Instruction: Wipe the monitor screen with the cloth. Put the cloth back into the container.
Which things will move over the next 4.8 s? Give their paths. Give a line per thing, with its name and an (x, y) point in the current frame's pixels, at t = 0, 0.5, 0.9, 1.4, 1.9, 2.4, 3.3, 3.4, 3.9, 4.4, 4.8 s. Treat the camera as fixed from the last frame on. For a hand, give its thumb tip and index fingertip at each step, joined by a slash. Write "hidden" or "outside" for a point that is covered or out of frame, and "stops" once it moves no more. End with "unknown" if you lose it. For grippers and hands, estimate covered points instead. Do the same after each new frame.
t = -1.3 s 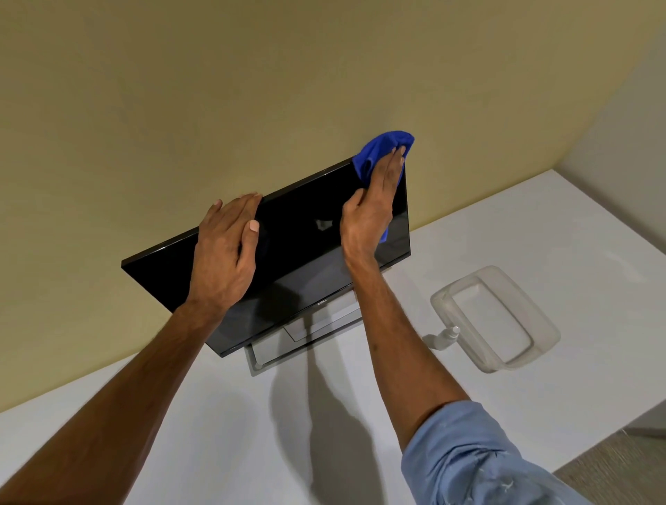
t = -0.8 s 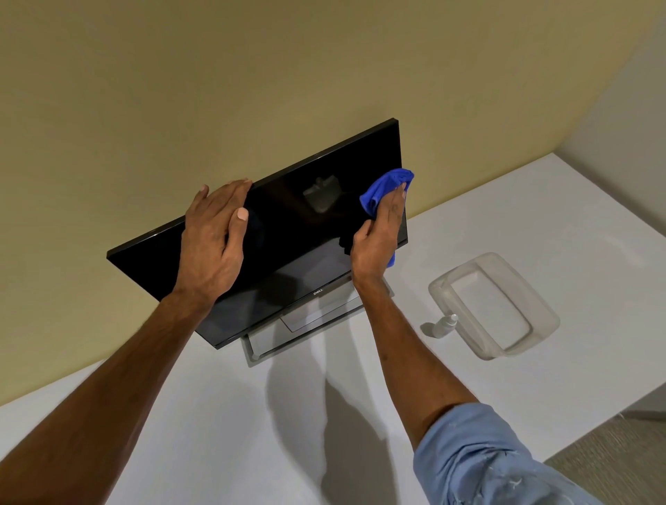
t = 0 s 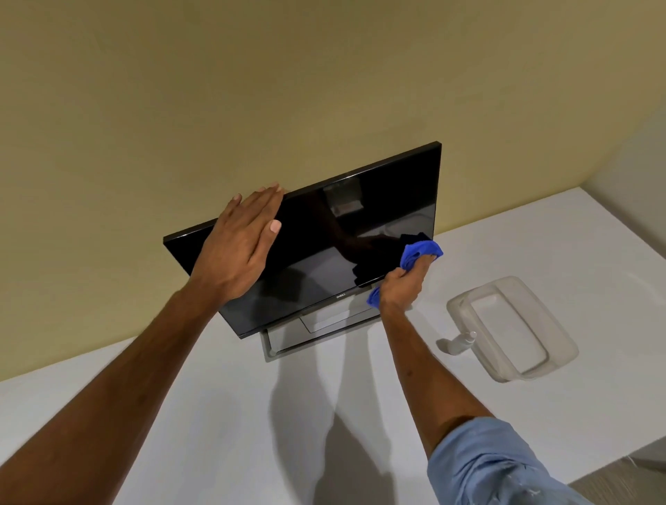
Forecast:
blue cloth: (416, 255) (378, 270) (330, 289) (266, 322) (212, 350) (234, 363) (562, 297) (553, 300) (518, 310) (514, 322) (512, 330)
left hand: (274, 219)/(278, 186) (205, 244)/(215, 212) (202, 243)/(212, 211) (200, 245)/(208, 212) (199, 245)/(207, 212) (200, 247)/(207, 213) (505, 281)/(483, 265) (512, 284)/(488, 282) (484, 297)/(479, 291) (484, 315)/(485, 302) (488, 322)/(492, 302)
right hand: (424, 254)/(411, 268) (373, 289)/(376, 276) (327, 309)/(330, 296) (268, 347)/(286, 317) (226, 372)/(229, 346) (254, 379)/(248, 338) (545, 320)/(542, 284) (535, 319)/(532, 288) (503, 330)/(499, 302) (516, 354)/(504, 350) (515, 350)/(502, 328)

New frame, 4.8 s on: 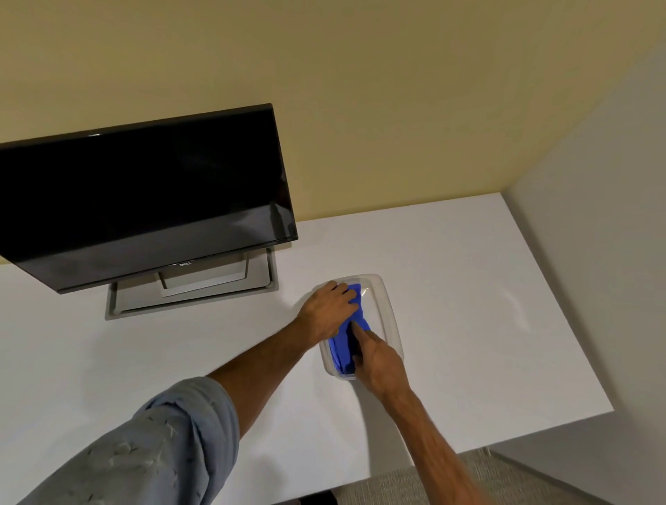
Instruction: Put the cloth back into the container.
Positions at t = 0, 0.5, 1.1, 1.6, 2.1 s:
small clear spray bottle: hidden hidden (300, 333) (360, 299) (372, 299)
left hand: (341, 318)/(354, 299) (335, 295)/(349, 267) (283, 333)/(267, 304) stops
right hand: (352, 351)/(352, 326) (366, 338)/(356, 331) (297, 332)/(298, 317) (372, 293)/(375, 292) (375, 294)/(380, 288)

